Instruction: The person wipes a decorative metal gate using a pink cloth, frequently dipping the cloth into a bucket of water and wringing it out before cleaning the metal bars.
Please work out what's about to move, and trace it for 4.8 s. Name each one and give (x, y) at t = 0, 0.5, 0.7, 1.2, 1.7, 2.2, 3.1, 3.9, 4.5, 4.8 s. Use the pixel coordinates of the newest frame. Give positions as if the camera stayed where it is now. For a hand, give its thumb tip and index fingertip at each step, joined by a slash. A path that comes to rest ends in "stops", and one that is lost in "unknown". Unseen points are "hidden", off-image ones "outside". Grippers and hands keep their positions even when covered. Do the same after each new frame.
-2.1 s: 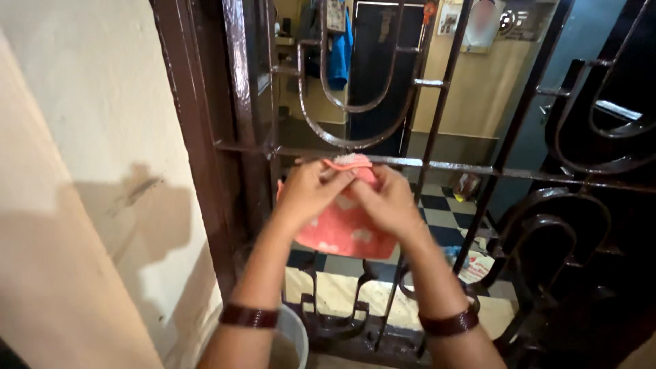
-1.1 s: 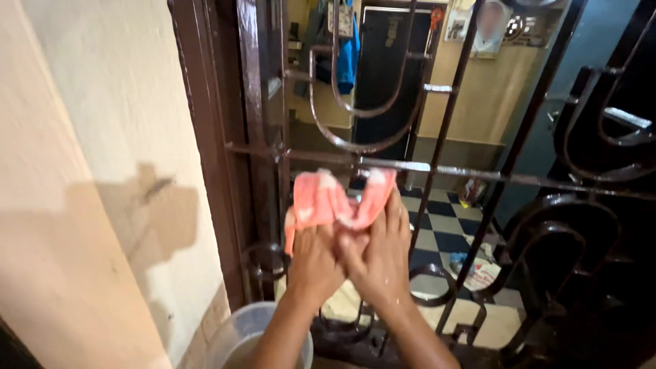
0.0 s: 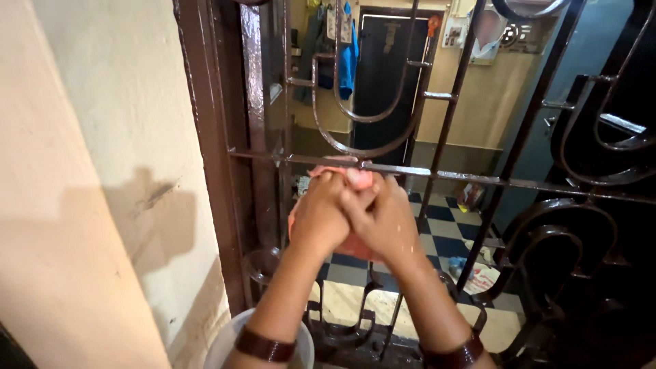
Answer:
pink cloth with white hearts: (343, 205) (342, 214) (341, 213) (355, 146) (288, 90) (394, 147) (379, 86) (351, 70) (368, 75) outside
left hand: (373, 193)/(356, 181) (370, 197)/(351, 189) (357, 223)/(345, 195) (362, 172)/(349, 127) (289, 131)/(297, 104) (422, 196)/(386, 164) (347, 103)/(347, 74) (339, 45)/(326, 47) (348, 55)/(335, 36) outside
right hand: (342, 194)/(360, 182) (346, 201)/(359, 190) (351, 224)/(367, 190) (335, 183)/(371, 131) (273, 131)/(316, 100) (400, 163)/(395, 116) (421, 85)/(456, 38) (394, 41)/(404, 52) (403, 53)/(425, 15) outside

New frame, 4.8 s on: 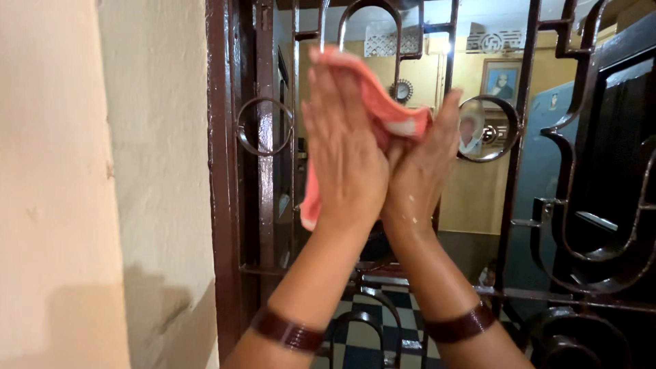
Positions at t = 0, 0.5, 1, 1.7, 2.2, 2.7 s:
pink cloth with white hearts: (369, 121) (356, 176) (412, 136) (400, 151) (441, 114) (295, 191)
left hand: (369, 127)/(328, 75) (339, 146)/(335, 117) (365, 98)/(338, 53) (332, 196)/(324, 173) (340, 200)/(323, 175) (283, 217)/(257, 201)
right hand: (400, 131)/(453, 93) (389, 181)/(402, 169) (400, 70)/(440, 27) (398, 90)/(396, 100) (357, 37)/(378, 24) (282, 190)/(293, 142)

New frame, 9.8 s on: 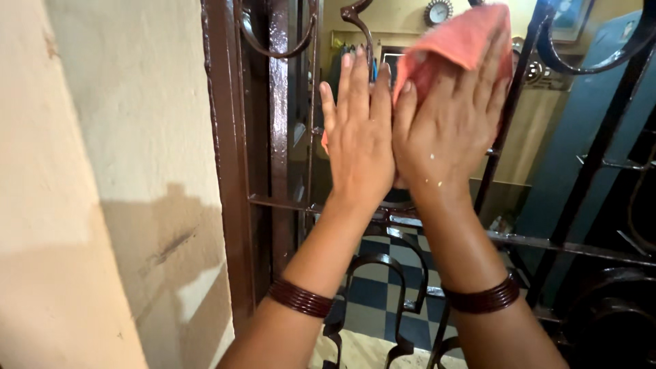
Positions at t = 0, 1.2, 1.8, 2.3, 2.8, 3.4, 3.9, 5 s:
pink cloth with white hearts: (443, 72) (386, 211) (389, 167) (389, 138) (394, 179) (391, 177) (391, 219) (411, 213)
left hand: (387, 108)/(377, 61) (352, 184)/(330, 183) (385, 148)/(365, 97) (386, 111)/(370, 57) (390, 189)/(361, 146) (381, 188)/(365, 151) (375, 229)/(361, 204) (401, 208)/(397, 190)
right hand: (411, 88)/(455, 47) (395, 194)/(437, 173) (386, 164)/(413, 150) (404, 111)/(444, 105) (403, 190)/(434, 176) (391, 189)/(422, 167) (384, 226)/(406, 200) (409, 194)/(422, 183)

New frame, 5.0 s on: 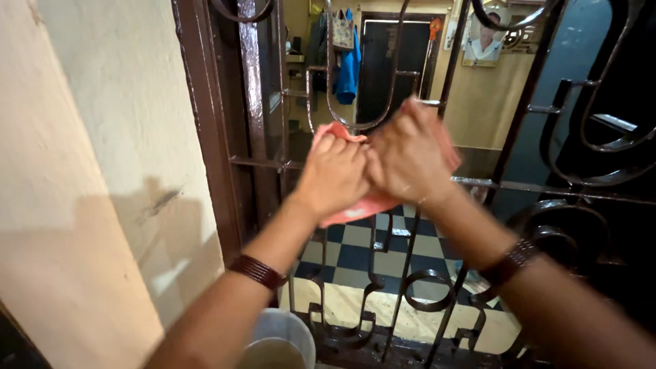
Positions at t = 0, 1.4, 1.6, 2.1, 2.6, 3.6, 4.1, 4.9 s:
pink cloth with white hearts: (374, 169) (351, 189) (336, 179) (346, 191) (463, 229) (422, 219) (424, 219) (427, 189)
left hand: (366, 165)/(362, 151) (354, 213)/(335, 168) (346, 183)/(330, 158) (356, 206)/(334, 162) (426, 241)/(421, 203) (432, 193)/(422, 167) (437, 198)/(429, 161) (437, 234)/(426, 180)
right hand: (370, 151)/(383, 142) (358, 211)/(379, 178) (350, 180)/(365, 173) (346, 182)/(381, 176) (447, 226)/(477, 212) (405, 176)/(433, 193) (414, 187)/(419, 177) (416, 198)/(432, 175)

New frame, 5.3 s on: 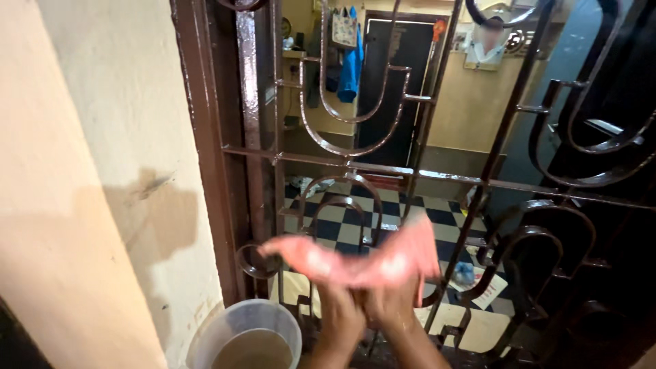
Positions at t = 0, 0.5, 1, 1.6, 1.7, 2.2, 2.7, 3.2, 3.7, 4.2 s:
pink cloth with white hearts: (364, 264) (334, 219) (338, 223) (354, 300) (351, 283) (351, 252) (333, 226) (332, 215) (334, 227) (307, 221)
left hand: (371, 259)/(339, 219) (346, 199)/(323, 171) (313, 201)/(308, 177) (315, 279)/(294, 271) (318, 270)/(299, 259) (330, 243)/(322, 232) (325, 219)/(323, 189) (337, 224)/(327, 204) (345, 279)/(307, 222) (301, 283)/(274, 257)
right hand: (368, 250)/(373, 240) (335, 184)/(337, 184) (336, 184)/(350, 183) (332, 283)/(347, 264) (334, 270)/(352, 255) (367, 235)/(389, 222) (336, 194)/(335, 193) (331, 219)/(349, 195) (353, 234)/(340, 223) (275, 221)/(279, 217)

